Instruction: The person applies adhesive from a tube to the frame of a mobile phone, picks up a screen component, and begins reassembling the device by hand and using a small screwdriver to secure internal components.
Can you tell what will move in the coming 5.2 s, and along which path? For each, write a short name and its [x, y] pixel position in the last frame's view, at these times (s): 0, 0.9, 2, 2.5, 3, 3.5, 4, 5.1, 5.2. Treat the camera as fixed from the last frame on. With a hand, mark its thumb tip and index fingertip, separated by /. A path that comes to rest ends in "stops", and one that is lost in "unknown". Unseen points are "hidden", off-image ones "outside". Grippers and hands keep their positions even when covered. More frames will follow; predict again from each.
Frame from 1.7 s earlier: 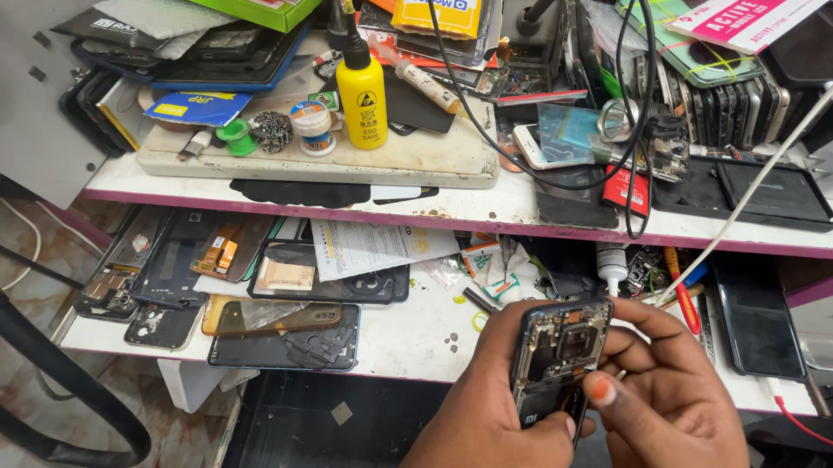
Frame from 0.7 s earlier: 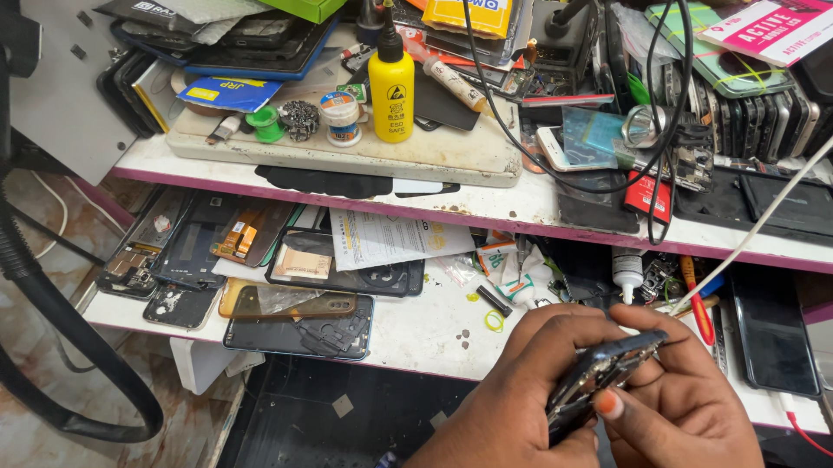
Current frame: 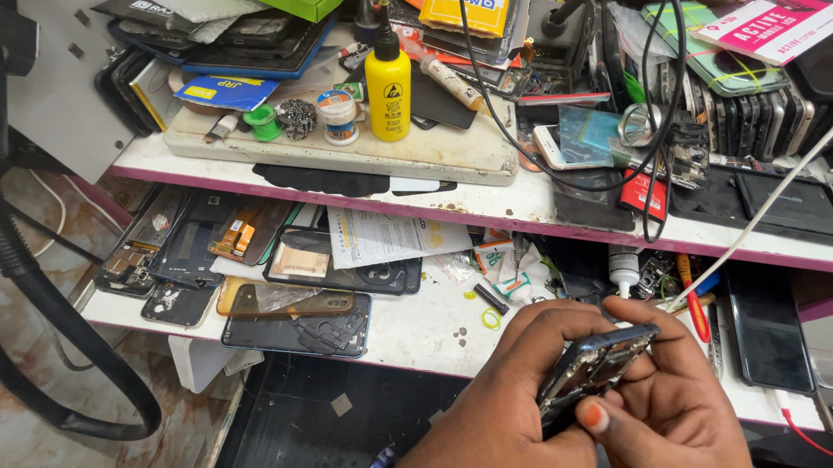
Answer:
opened Mi phone with exposed battery: [592, 374] [611, 382] [630, 404] [606, 383] [578, 374] stops
left hand: [591, 432]/[610, 336] [600, 439]/[621, 351] outside/[644, 379] [593, 430]/[608, 339] [566, 367]/[576, 322] [564, 361]/[579, 328] [556, 371]/[577, 341] [564, 374]/[578, 340] [564, 374]/[578, 340]
right hand: [592, 405]/[614, 302] [601, 410]/[620, 313] [607, 434]/[612, 382] [599, 411]/[601, 347] [602, 368]/[602, 318] [594, 380]/[599, 326] [588, 394]/[599, 333] [595, 394]/[604, 335] [596, 395]/[605, 336]

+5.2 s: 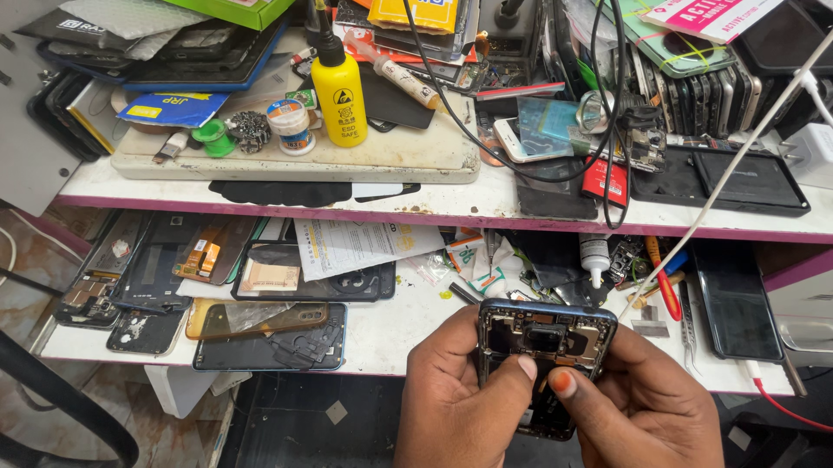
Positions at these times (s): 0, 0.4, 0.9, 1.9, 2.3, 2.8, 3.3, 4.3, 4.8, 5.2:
opened Mi phone with exposed battery: [541, 368] [541, 368] [538, 370] [537, 368] [490, 353] [382, 296] [422, 308] [422, 318] [427, 318] [432, 319]
small black speaker cover piece: hidden hidden hidden hidden hidden hidden hidden [594, 309] [579, 303] [615, 299]
left hand: [528, 367]/[540, 332] [527, 364]/[538, 333] [525, 368]/[543, 335] [524, 362]/[544, 331] [468, 322]/[479, 291] [342, 273]/[348, 252] [384, 291]/[388, 258] [417, 312]/[407, 272] [424, 315]/[412, 273] [428, 314]/[412, 266]
right hand: [565, 384]/[571, 324] [563, 386]/[571, 325] [560, 386]/[568, 320] [559, 381]/[566, 315] [588, 350]/[585, 282] [664, 299]/[664, 280] [588, 330]/[597, 320] [605, 319]/[608, 302] [605, 318]/[593, 284] [638, 297]/[617, 286]

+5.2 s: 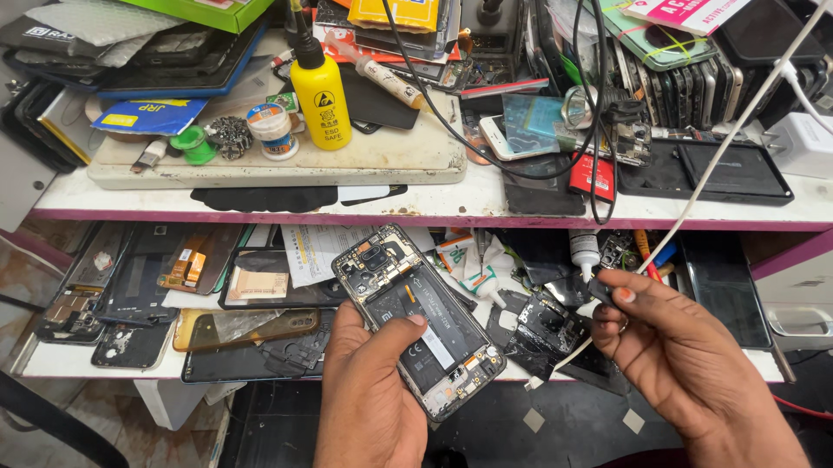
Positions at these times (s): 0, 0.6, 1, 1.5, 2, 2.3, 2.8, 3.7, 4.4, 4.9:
opened Mi phone with exposed battery: [419, 322] [421, 321] [422, 322] [424, 320] [442, 291] [455, 281] [437, 280] [433, 284] [469, 294] [471, 292]
small black speaker cover piece: [604, 294] [616, 313] [609, 310] [613, 309] [616, 308] [602, 285] [590, 292] [573, 327] [519, 377] [518, 371]
left hand: [414, 317]/[398, 269] [418, 318]/[404, 272] [421, 319]/[405, 267] [417, 319]/[407, 269] [462, 349]/[427, 247] [490, 362]/[433, 237] [499, 351]/[411, 246] [451, 333]/[411, 243] [464, 365]/[448, 246] [481, 395]/[444, 246]
right hand: [627, 291]/[606, 280] [626, 291]/[598, 274] [585, 312]/[582, 308] [569, 306]/[572, 301] [621, 286]/[600, 283] [611, 301]/[588, 271] [614, 309]/[603, 280] [587, 346]/[576, 309] [534, 400]/[516, 362] [539, 386]/[524, 343]

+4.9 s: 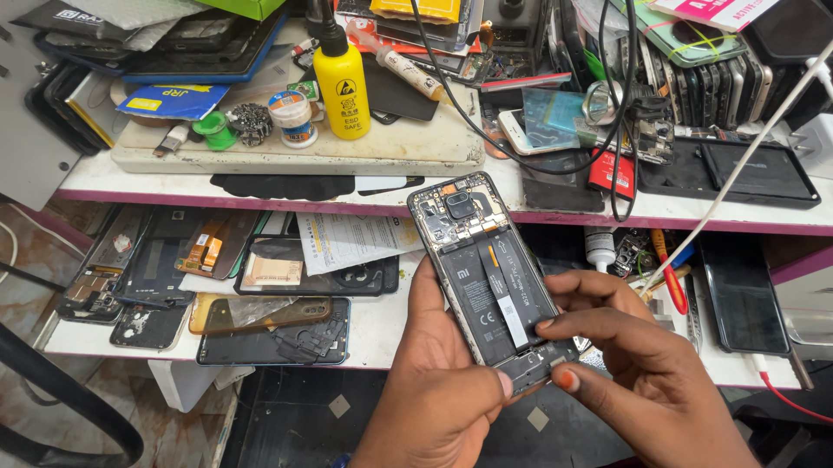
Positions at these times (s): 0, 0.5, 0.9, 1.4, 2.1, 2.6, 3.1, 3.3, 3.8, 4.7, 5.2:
opened Mi phone with exposed battery: [491, 283] [484, 267] [484, 265] [473, 267] [467, 276] [459, 278] [443, 282] [433, 277] [425, 279] [459, 287] [458, 284]
small black speaker cover piece: [536, 364] [527, 362] [527, 361] [527, 354] [521, 350] [514, 345] [506, 343] [498, 336] [484, 335] [511, 357] [510, 350]
curved metal tweezers: [692, 321] [692, 321] [692, 321] [692, 321] [692, 321] [692, 321] [692, 321] [692, 321] [692, 321] [792, 317] [729, 322]
left hand: [500, 386]/[464, 237] [505, 378]/[452, 225] [499, 388]/[460, 233] [508, 365]/[450, 230] [506, 351]/[450, 247] [495, 349]/[444, 243] [487, 348]/[420, 236] [476, 343]/[416, 238] [465, 333]/[412, 239] [494, 344]/[451, 239] [491, 340]/[446, 238]
right hand: [556, 380]/[542, 337] [563, 351]/[559, 299] [565, 342]/[553, 335] [559, 342]/[548, 342] [553, 339]/[538, 345] [602, 313]/[578, 313] [725, 296]/[714, 289] [777, 286]/[769, 273] [767, 289]/[765, 276] [788, 274]/[785, 275] [675, 324]/[667, 302]

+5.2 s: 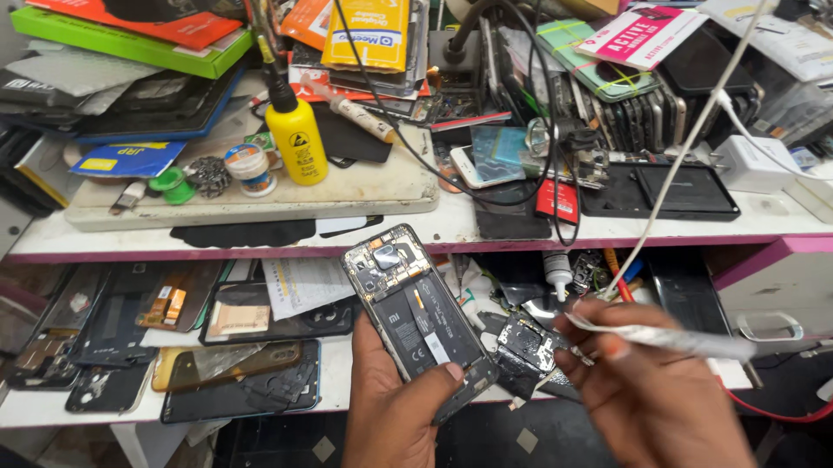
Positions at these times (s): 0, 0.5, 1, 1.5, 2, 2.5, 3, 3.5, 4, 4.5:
opened Mi phone with exposed battery: [419, 320] [395, 311] [394, 306] [397, 305] [401, 301] [407, 312] [408, 314] [411, 312] [411, 307] [408, 323]
small black speaker cover piece: [472, 381] [462, 363] [461, 362] [462, 362] [461, 363] [469, 370] stops
curved metal tweezers: [661, 337] [570, 390] [566, 388] [569, 384] [559, 406] [576, 363] [580, 360] [579, 360] [570, 371] [585, 363]
left hand: [452, 373]/[406, 276] [450, 369]/[378, 274] [450, 370]/[375, 270] [451, 370]/[374, 271] [452, 370]/[380, 271] [452, 377]/[388, 279] [449, 377]/[388, 275] [457, 376]/[392, 276] [462, 378]/[389, 274] [455, 379]/[399, 278]
right hand: [621, 342]/[614, 320] [525, 388]/[530, 362] [524, 382]/[527, 367] [526, 379]/[529, 368] [521, 388]/[516, 377] [539, 374]/[539, 359] [540, 374]/[540, 355] [540, 374]/[538, 355] [535, 381]/[530, 366] [536, 374]/[539, 360]

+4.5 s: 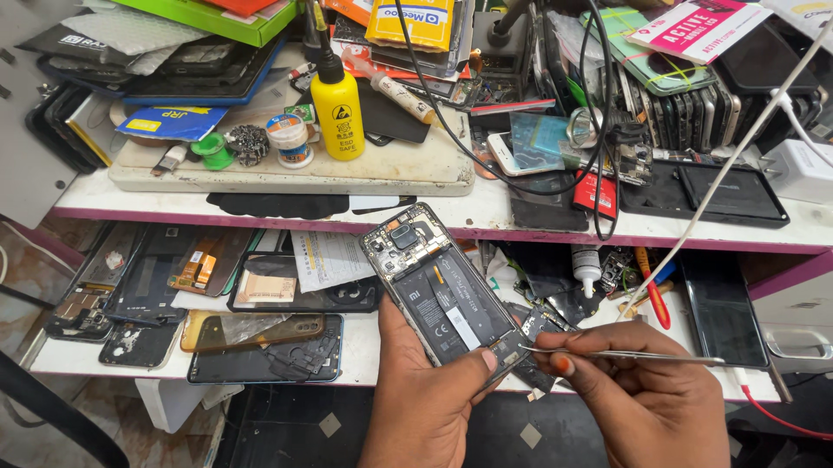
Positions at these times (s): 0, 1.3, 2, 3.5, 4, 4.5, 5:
opened Mi phone with exposed battery: [442, 300] [436, 284] [438, 288] [433, 290] [434, 283] [433, 281] [429, 292]
small black speaker cover piece: [505, 356] [502, 348] [501, 348] [499, 341] stops
curved metal tweezers: [625, 355] [616, 368] [609, 378] [646, 316] [599, 377] [596, 396] [594, 384]
left hand: [488, 360]/[434, 255] [489, 353]/[420, 253] [487, 356]/[420, 254] [479, 353]/[412, 253] stops
right hand: [566, 363]/[571, 349] [560, 365]/[566, 347] [556, 373]/[560, 355] [593, 329]/[598, 315] [549, 381]/[549, 359] [550, 391]/[541, 375] [542, 377]/[544, 360]

